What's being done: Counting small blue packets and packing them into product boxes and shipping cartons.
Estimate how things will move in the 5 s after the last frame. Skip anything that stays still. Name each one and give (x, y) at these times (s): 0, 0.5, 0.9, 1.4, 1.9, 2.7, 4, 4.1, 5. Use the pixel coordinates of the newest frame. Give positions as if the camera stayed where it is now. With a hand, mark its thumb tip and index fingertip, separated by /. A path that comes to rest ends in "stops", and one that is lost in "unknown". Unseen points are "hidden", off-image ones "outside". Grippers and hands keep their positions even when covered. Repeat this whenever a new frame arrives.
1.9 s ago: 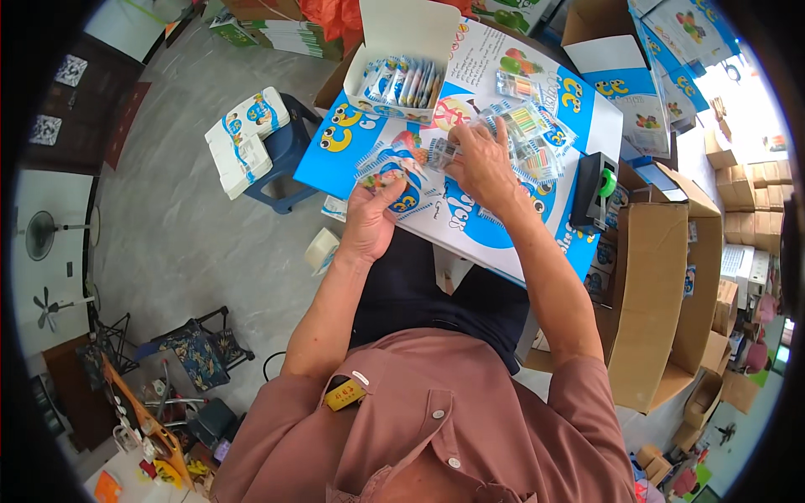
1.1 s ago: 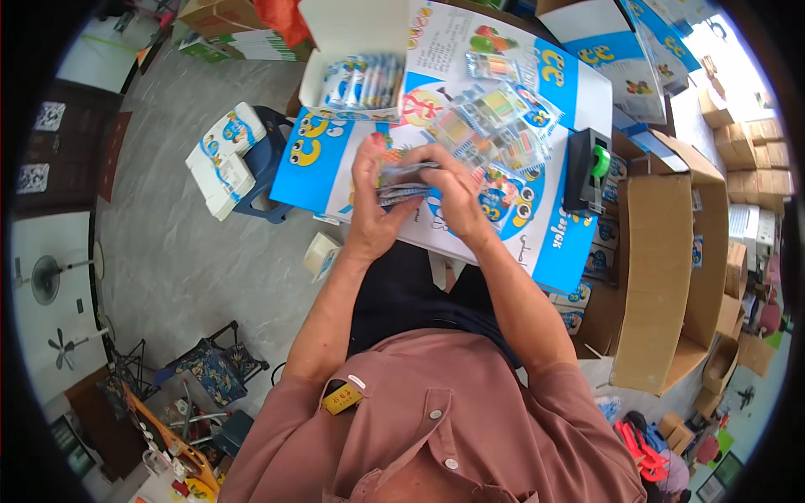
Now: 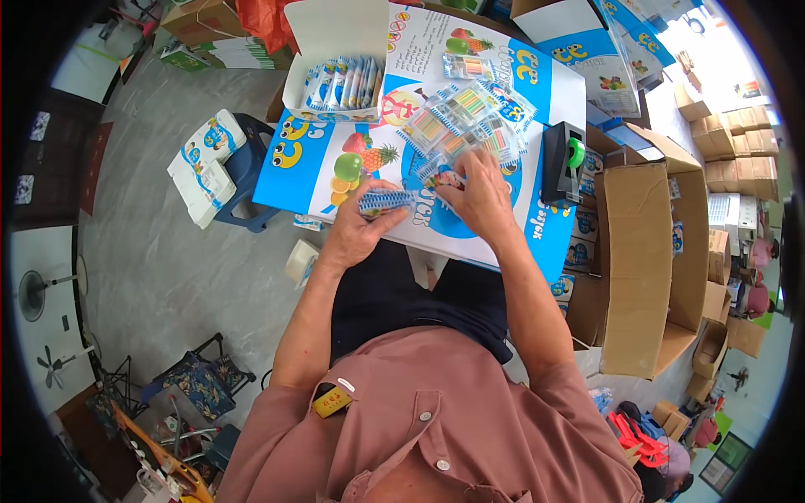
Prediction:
stack of small blue packets: (384, 202) (389, 193) (410, 202) (413, 203) (415, 204) (406, 194) (401, 190) (402, 190) (411, 191)
small blue candy packet: (441, 176) (391, 175) hidden hidden hidden hidden hidden hidden hidden
small blue candy packet: hidden hidden hidden (411, 140) (437, 129) (426, 155) hidden hidden hidden
left hand: (404, 214)/(396, 193) (421, 204)/(392, 168) (433, 219)/(413, 179) (432, 219)/(417, 183) (432, 219)/(416, 185) (424, 209)/(399, 163) (431, 214)/(399, 169) stops
right hand: (443, 184)/(459, 159) (406, 179)/(404, 169) (483, 120)/(457, 102) (437, 127)/(412, 117) (458, 145)/(427, 128) (442, 151)/(421, 149) (458, 132)/(493, 122) (456, 128)/(496, 117) (478, 154)/(483, 121)

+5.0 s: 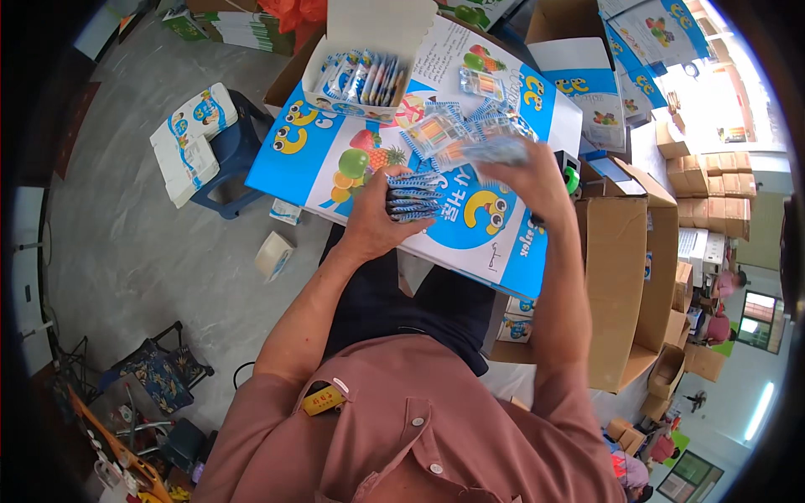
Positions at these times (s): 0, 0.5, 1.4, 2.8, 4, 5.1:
white and blue product box: (362, 72) (362, 72) (362, 72) (362, 72) (370, 50) (372, 66)
stack of small blue packets: (414, 197) (417, 201) (417, 201) (421, 195) (369, 48) hidden
blue-edged packet of orange sticks: (431, 132) (434, 130) (437, 115) hidden hidden hidden
left hand: (430, 221)/(409, 176) (431, 228)/(409, 179) (433, 226)/(411, 178) (434, 236)/(396, 159) (371, 73)/(319, 33) (356, 55)/(348, 33)
right hand: (486, 173)/(494, 142) (455, 144)/(433, 117) (433, 140)/(458, 111) (474, 134)/(398, 117) (393, 82)/(404, 50) (380, 103)/(395, 76)

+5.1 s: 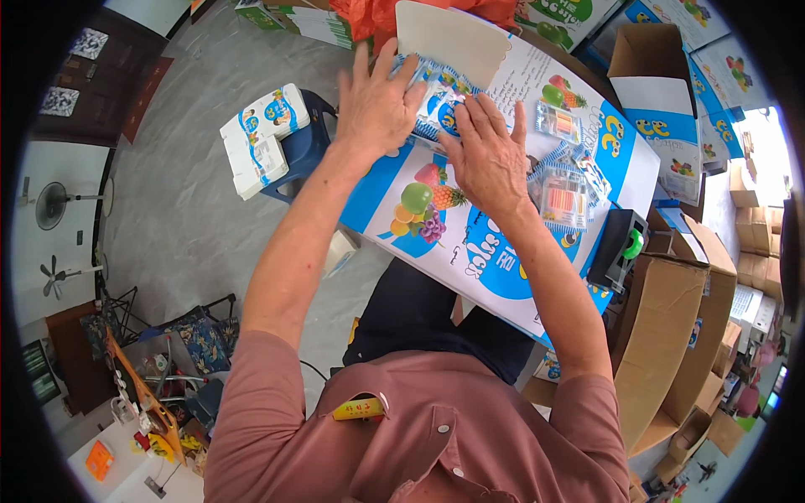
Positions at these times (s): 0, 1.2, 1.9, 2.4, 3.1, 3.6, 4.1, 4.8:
white and blue product box: (438, 98) (476, 139) stops
left hand: (421, 84)/(412, 57) (426, 156)/(422, 131) (417, 133)/(430, 117) (428, 128)/(434, 114) (442, 129)/(428, 110) (432, 130)/(411, 99) (495, 175)/(496, 136) (420, 120)/(415, 95)
right hand: (445, 138)/(462, 109) (443, 158)/(438, 131) (449, 152)/(439, 124) (451, 154)/(436, 117) (450, 148)/(452, 99) (525, 159)/(544, 141) (511, 163)/(516, 135) (517, 133)/(515, 116)

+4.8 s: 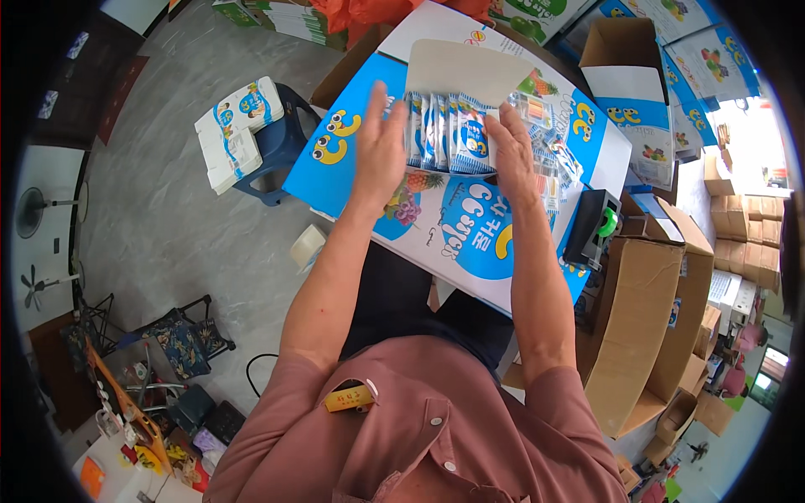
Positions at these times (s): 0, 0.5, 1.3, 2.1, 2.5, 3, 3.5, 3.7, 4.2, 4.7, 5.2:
white and blue product box: (453, 124) (451, 126) (449, 132) (449, 150) (450, 149) (454, 151) (450, 155) (449, 155) (447, 150) (448, 154) (449, 156)
left hand: (398, 104)/(393, 82) (419, 106)/(419, 94) (405, 104)/(419, 96) (435, 190)/(453, 166) (439, 189)/(457, 165) (431, 195)/(457, 168) (428, 184)/(452, 171) (428, 181)/(452, 171) (436, 192)/(460, 174) (434, 195)/(454, 171) (439, 192)/(452, 168)
right hand: (491, 120)/(489, 104) (490, 117)/(480, 104) (492, 114)/(478, 102) (496, 166)/(474, 152) (471, 188)/(461, 152) (469, 195)/(458, 158) (472, 207)/(456, 168) (471, 208)/(458, 165) (473, 192)/(461, 164) (466, 197)/(456, 162) (468, 191)/(457, 166)

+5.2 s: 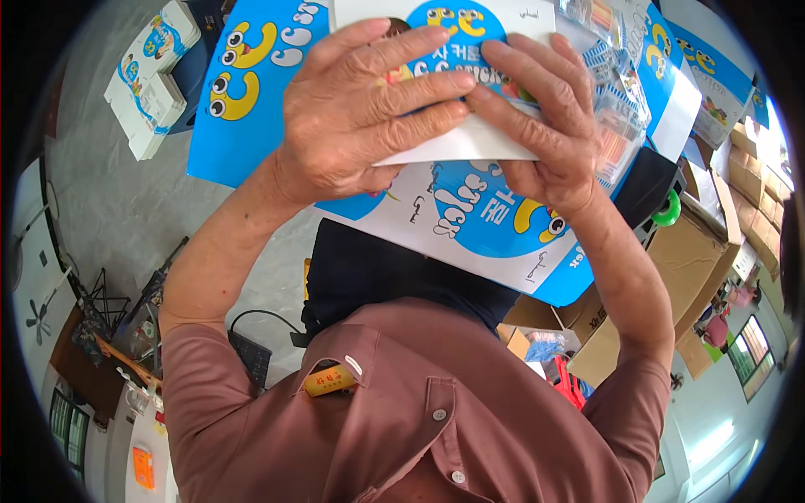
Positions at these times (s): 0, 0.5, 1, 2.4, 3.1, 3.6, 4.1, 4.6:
white and blue product box: (447, 75) (446, 69) (446, 55) (449, 61) (448, 49) (438, 54) (448, 32) (455, 31)
left hand: (427, 149)/(453, 100) (436, 151)/(469, 126) (425, 132)/(454, 93) (427, 131)/(448, 96) (398, 134)/(401, 41) (387, 104)/(349, 33) (405, 98)/(420, 65) (429, 89)/(449, 60)
right hand: (482, 138)/(464, 94) (484, 142)/(465, 92) (486, 125)/(469, 90) (519, 133)/(500, 94) (483, 116)/(460, 94) (469, 121)/(449, 94) (491, 153)/(475, 133) (639, 234)/(622, 226)

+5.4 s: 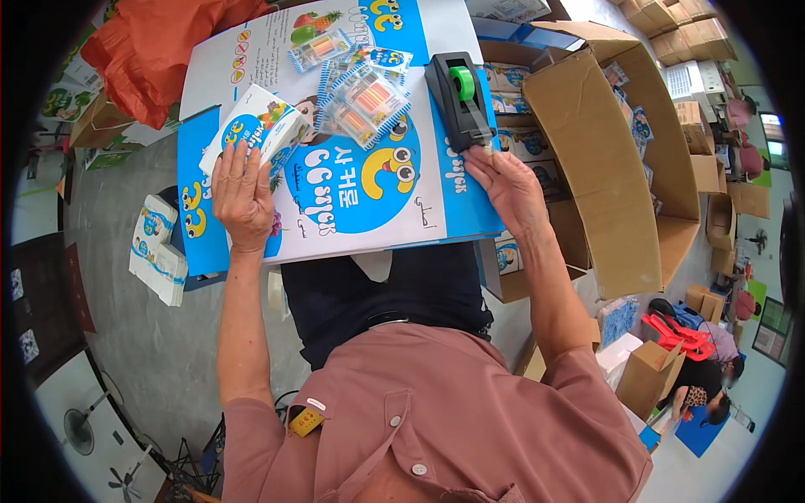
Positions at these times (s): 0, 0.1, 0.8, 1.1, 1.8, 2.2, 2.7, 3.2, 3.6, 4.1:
white and blue product box: (255, 136) (254, 136) (252, 138) (257, 134) (234, 157) (376, 230) (532, 256) (537, 213) (540, 221) hidden
left hand: (267, 165)/(259, 147) (267, 166)/(260, 147) (279, 166)/(237, 140) (286, 166)/(278, 149) (223, 219)/(180, 217) (376, 259)/(335, 206) (428, 252)/(420, 209) (370, 264)/(363, 234) (324, 242)/(313, 217) (180, 290)/(174, 287)
right hand: (502, 151)/(485, 150) (488, 152)/(472, 155) (289, 155)/(285, 163) (291, 157)/(290, 164) (273, 177)/(205, 140) (381, 289)/(439, 196) (543, 248)/(543, 248) (508, 228)/(536, 212) (529, 245)/(547, 223) (434, 200)/(428, 177)

